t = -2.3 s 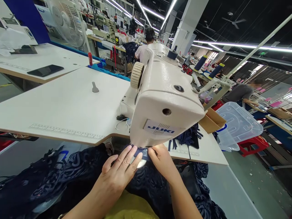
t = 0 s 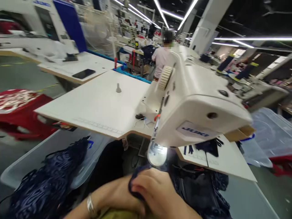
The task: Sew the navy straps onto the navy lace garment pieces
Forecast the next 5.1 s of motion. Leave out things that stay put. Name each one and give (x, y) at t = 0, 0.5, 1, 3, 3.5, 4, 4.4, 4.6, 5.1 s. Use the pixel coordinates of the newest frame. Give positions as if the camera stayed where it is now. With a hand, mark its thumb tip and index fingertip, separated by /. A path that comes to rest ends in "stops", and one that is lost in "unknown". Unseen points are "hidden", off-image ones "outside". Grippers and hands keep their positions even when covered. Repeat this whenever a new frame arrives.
navy lace garment piece: (146, 178) (162, 182) (159, 174) (158, 171) (161, 172) (168, 171) (174, 171) (177, 173) (168, 173)
navy strap with slider: hidden hidden hidden hidden hidden (190, 142) (189, 142) (178, 145) (183, 145)
left hand: (134, 190)/(135, 177) (146, 182)/(157, 168) unknown
right hand: (137, 188)/(132, 189) (173, 173)/(173, 174) (160, 150)/(164, 158) (169, 145)/(165, 147) (165, 160)/(163, 159) (189, 145)/(190, 146) (187, 143)/(186, 148) (175, 145)/(174, 144) (168, 148)/(169, 147)

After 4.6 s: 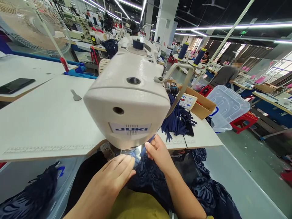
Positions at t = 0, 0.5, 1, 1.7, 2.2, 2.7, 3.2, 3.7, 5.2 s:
navy lace garment piece: (146, 173) (140, 176) (139, 175) (145, 176) (147, 175) (148, 174) (145, 176) (147, 177) (136, 167)
navy strap with slider: (150, 142) (155, 140) (154, 140) hidden hidden hidden hidden hidden hidden
left hand: (131, 172)/(136, 162) (123, 179)/(136, 167) (127, 177)/(139, 165) (134, 168)/(140, 157) (138, 165)/(140, 154) (138, 163)/(139, 153) (135, 166)/(135, 155) (136, 166)/(138, 155) unknown
right hand: (146, 143)/(147, 142) (141, 148)/(142, 147) (141, 148)/(142, 148) unknown

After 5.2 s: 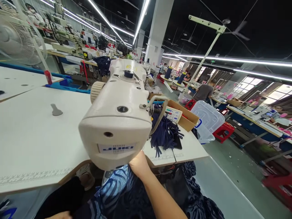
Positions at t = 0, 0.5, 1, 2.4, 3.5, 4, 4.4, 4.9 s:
navy lace garment piece: (121, 192) (90, 208) (122, 209) outside (124, 218) outside (121, 218) (118, 215)
navy strap with slider: hidden (139, 166) (129, 181) (125, 202) (139, 181) (143, 189) (142, 186) (125, 178)
right hand: (123, 152)/(120, 150) (173, 141)/(172, 146) (135, 181)/(131, 177) (129, 199)/(125, 199) (128, 200)/(130, 197) (129, 202)/(129, 208) (130, 197)/(129, 203) (120, 187)/(118, 189)

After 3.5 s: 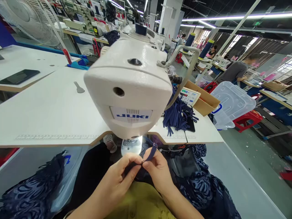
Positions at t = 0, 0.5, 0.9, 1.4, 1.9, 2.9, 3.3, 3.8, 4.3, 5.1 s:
navy lace garment piece: (139, 175) (137, 175) (137, 174) (134, 172) (138, 168) (144, 165) (143, 170) (139, 174) (141, 176) (141, 173)
navy strap with slider: (152, 151) (156, 158) (155, 155) (139, 146) (140, 140) (145, 141) (147, 142) (152, 154) (156, 162) (145, 142)
left hand: (138, 165)/(140, 164) (133, 169)/(134, 172) (135, 168)/(134, 169) (133, 159)/(125, 157) (127, 166)/(137, 155) (130, 160)/(138, 148) (133, 158)/(135, 147) (130, 159)/(135, 156) (134, 161)/(137, 157) (124, 166)/(135, 155)
right hand: (142, 163)/(144, 162) (144, 165)/(144, 169) (144, 162)/(144, 165) (135, 153)/(134, 154) (138, 146)/(140, 144) (142, 135)/(140, 137) (141, 151)/(140, 151) (141, 158)/(139, 162) (142, 162)/(140, 165) (138, 149)/(137, 145)

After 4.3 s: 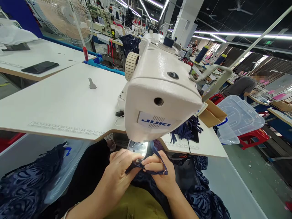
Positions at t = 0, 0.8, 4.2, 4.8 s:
navy lace garment piece: (145, 182) (145, 178) (144, 170) (143, 182)
navy strap with slider: (161, 169) (151, 147) hidden hidden
left hand: (139, 165)/(142, 161) (129, 168)/(141, 159) (131, 173)/(139, 167) (131, 175)/(133, 173)
right hand: (147, 167)/(145, 170) (144, 153)/(143, 148) (152, 156)/(149, 155) (142, 162)/(147, 169)

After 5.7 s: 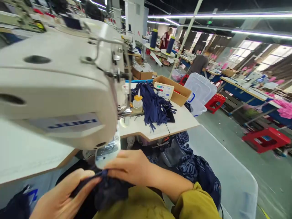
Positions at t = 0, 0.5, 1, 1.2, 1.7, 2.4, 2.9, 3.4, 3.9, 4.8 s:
navy lace garment piece: (109, 190) (122, 172) (122, 172) (121, 171) (121, 170) (119, 171) stops
right hand: (105, 176)/(103, 174) (117, 146)/(119, 146) (120, 139)/(119, 142) (120, 139)/(117, 142) (120, 139)/(115, 141) (120, 139)/(116, 142) (120, 142)/(119, 143) (120, 142)/(119, 143) (121, 141)/(118, 142) (118, 140)/(116, 142)

